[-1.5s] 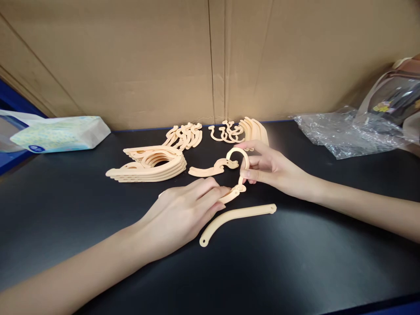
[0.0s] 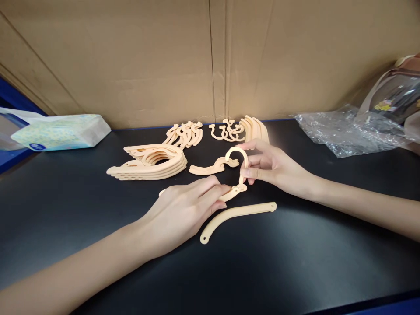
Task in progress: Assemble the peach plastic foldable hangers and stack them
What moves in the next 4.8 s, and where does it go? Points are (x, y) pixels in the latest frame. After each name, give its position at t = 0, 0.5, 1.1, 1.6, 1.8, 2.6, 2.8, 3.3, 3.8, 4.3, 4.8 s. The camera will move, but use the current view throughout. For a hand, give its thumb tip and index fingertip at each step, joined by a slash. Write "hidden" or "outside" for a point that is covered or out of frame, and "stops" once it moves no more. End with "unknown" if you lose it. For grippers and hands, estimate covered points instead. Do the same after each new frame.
peach plastic hanger hook: (245, 156) (246, 156) (249, 154) (249, 154) (249, 154) (221, 145) (211, 145) (214, 154) (216, 155) (224, 166) (227, 169)
peach curved hanger arm: (225, 197) (225, 196) (224, 193) (224, 192) (224, 192) (207, 192) (202, 187) (191, 210) (186, 215) (185, 223) (187, 228)
peach curved hanger arm: (235, 212) (235, 212) (235, 212) (235, 212) (235, 212) (233, 211) (232, 215) (239, 211) (246, 197) (238, 197) (233, 205)
left hand: (222, 201)/(228, 191) (222, 199)/(225, 191) (221, 196)/(224, 189) (221, 195)/(224, 190) (222, 195)/(224, 190) (213, 194)/(219, 180) (212, 183)/(211, 179) (213, 181)/(213, 185) (216, 179)/(211, 198) (222, 188)/(227, 199) (223, 197)/(225, 201)
right hand: (240, 172)/(238, 153) (239, 172)/(239, 153) (241, 169)/(242, 151) (241, 170)/(246, 153) (240, 169)/(245, 152) (238, 206)/(243, 194) (239, 226)/(233, 211) (245, 196)/(233, 207) (238, 213)/(249, 204) (235, 202)/(232, 193) (234, 208)/(238, 199)

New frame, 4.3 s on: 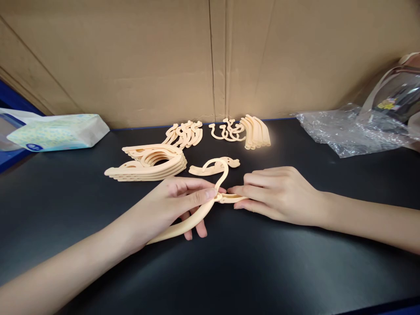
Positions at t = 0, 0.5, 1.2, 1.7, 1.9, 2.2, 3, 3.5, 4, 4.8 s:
peach plastic hanger hook: (225, 167) (228, 170) (226, 168) (231, 168) (233, 170) (233, 176) (234, 177) (237, 172) (244, 154) (248, 161)
peach curved hanger arm: (184, 227) (187, 232) (188, 230) (190, 229) (190, 229) (189, 230) (189, 232) (201, 227) (235, 199) (247, 183)
peach curved hanger arm: (239, 199) (235, 206) (235, 208) (237, 209) (239, 209) (246, 203) (240, 190) (245, 179) (247, 148) (245, 154)
left hand: (223, 190)/(228, 201) (224, 200)/(226, 203) (225, 199)/(223, 207) (224, 201)/(228, 207) (225, 202)/(228, 208) (225, 205)/(227, 212) (225, 209)/(229, 218) (225, 219)/(237, 211) (216, 200)/(226, 193) (215, 198)/(217, 175)
right hand: (237, 204)/(234, 194) (236, 210)/(239, 200) (238, 215)/(234, 202) (239, 216)/(236, 204) (238, 216)/(239, 207) (234, 218)/(242, 194) (235, 209)/(237, 173) (239, 201)/(238, 190) (259, 167)/(248, 169) (257, 156)/(250, 156)

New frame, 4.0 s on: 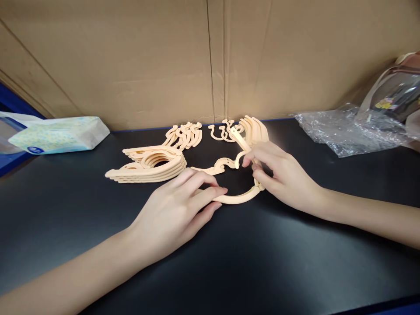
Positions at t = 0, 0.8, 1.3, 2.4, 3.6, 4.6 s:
peach plastic hanger hook: (243, 155) (247, 161) (245, 165) (243, 160) (250, 154) (246, 161)
peach curved hanger arm: (234, 199) (247, 183) (246, 185) (239, 190) (246, 180) (240, 196)
peach curved hanger arm: (246, 149) (244, 155) (241, 160) (251, 150) (256, 145) (252, 149)
peach hanger end clip: (210, 171) (213, 172) (205, 187) (203, 189) (210, 181) (208, 211)
left hand: (216, 200)/(225, 194) (215, 199)/(217, 176) (205, 192)/(197, 195) (205, 190)/(205, 183) (200, 189)/(212, 182) (211, 212)/(210, 221)
right hand: (258, 167)/(247, 170) (256, 156)/(249, 157) (253, 160)/(246, 162) (242, 194)/(249, 190) (245, 184)/(248, 182) (245, 200)/(236, 191)

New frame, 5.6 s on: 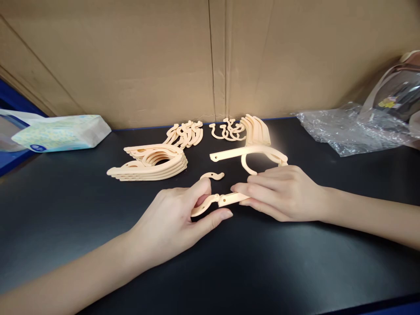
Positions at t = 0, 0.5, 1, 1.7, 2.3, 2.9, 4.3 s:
peach plastic hanger hook: (243, 160) (243, 162) (243, 163) (240, 166) (237, 169) (237, 169) (239, 177)
peach curved hanger arm: (240, 197) (239, 201) (238, 205) (235, 205) (234, 206) (234, 207) (245, 201)
peach curved hanger arm: (249, 150) (250, 150) (249, 151) (248, 153) (245, 157) (244, 158) (239, 167)
peach hanger end clip: (205, 205) (207, 208) (210, 211) (213, 209) (214, 209) (213, 211) hidden
left hand: (224, 207)/(198, 213) (230, 215)/(200, 213) (228, 214)/(208, 217) (226, 210)/(203, 204) (215, 207)/(201, 213) (216, 208)/(199, 216) (217, 207)/(205, 217)
right hand: (245, 199)/(238, 191) (242, 203)/(235, 192) (243, 199)/(236, 193) (243, 197)/(234, 194) (240, 206)/(235, 199) (241, 206)/(235, 200) (249, 180)/(248, 183)

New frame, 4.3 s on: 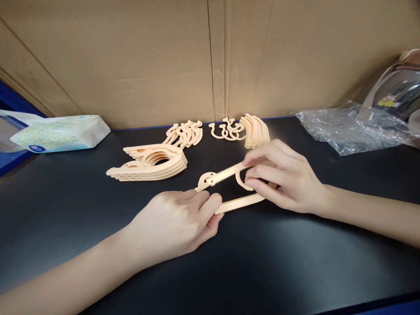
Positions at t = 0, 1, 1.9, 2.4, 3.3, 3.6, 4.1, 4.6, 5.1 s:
peach plastic hanger hook: (238, 177) (234, 162) (235, 154) (233, 155) (231, 157) (231, 157) (226, 171) (225, 176) (228, 193)
peach curved hanger arm: (245, 201) (251, 215) (239, 202) (239, 202) (243, 199) (243, 199) (232, 196) (232, 195) (212, 221)
peach curved hanger arm: (239, 167) (237, 155) (240, 147) (237, 148) (237, 151) (237, 151) (229, 164) (228, 169) (240, 206)
peach hanger end clip: hidden (187, 182) (221, 180) (232, 179) (246, 193) hidden hidden hidden (218, 188)
left hand: (217, 207)/(205, 217) (212, 237)/(224, 237) (221, 209)/(217, 209) (220, 209)/(227, 209) (215, 215)/(230, 218) (214, 213)/(232, 217) (210, 194)/(222, 189) (206, 187)/(203, 196) (217, 199)/(210, 192)
right hand: (248, 180)/(248, 183) (251, 167)/(238, 169) (251, 162)/(241, 160) (250, 162)/(238, 161) (247, 164)/(238, 163) (245, 166)/(237, 164) (243, 175)/(233, 172) (241, 181)/(233, 177) (249, 192)/(234, 186)

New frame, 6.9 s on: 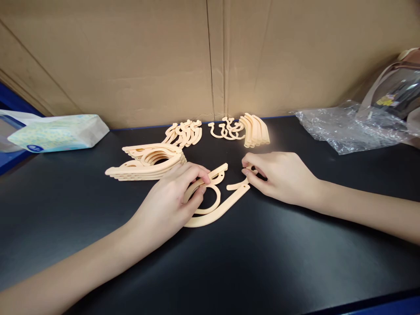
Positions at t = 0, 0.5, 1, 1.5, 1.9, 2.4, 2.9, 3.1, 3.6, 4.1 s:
peach plastic hanger hook: (218, 198) (218, 198) (217, 196) (214, 193) (215, 186) (218, 183) (219, 179) (218, 179) (214, 174) (215, 174)
peach curved hanger arm: (196, 186) (210, 177) (212, 178) (212, 174) (212, 168) (208, 167) (210, 164) (214, 163) (213, 159) (213, 159)
peach curved hanger arm: (219, 213) (221, 217) (218, 215) (216, 211) (216, 209) (220, 206) (219, 205) (219, 204) (221, 189) (221, 190)
peach hanger end clip: (217, 179) (219, 180) (222, 182) (219, 179) (218, 173) (221, 170) (221, 166) (223, 166) (220, 162) (221, 162)
peach hanger end clip: (246, 179) (248, 175) (249, 172) (252, 173) (253, 176) (254, 176) (254, 174) (242, 168) (248, 175) (254, 180)
left hand: (204, 186)/(209, 186) (203, 185)/(210, 191) (199, 182)/(205, 192) (190, 183)/(202, 194) (197, 184)/(207, 186) (213, 193)/(217, 185) (221, 209)/(221, 198) (221, 206)/(214, 209) (215, 193)/(210, 200) (214, 193)/(209, 199)
right hand: (247, 170)/(247, 171) (250, 176)/(240, 175) (256, 170)/(243, 169) (241, 172)/(252, 170) (245, 174)/(257, 177) (245, 174)/(260, 178) (245, 174)/(256, 179) (245, 171)/(253, 180) (249, 171)/(261, 185) (244, 189)/(262, 189)

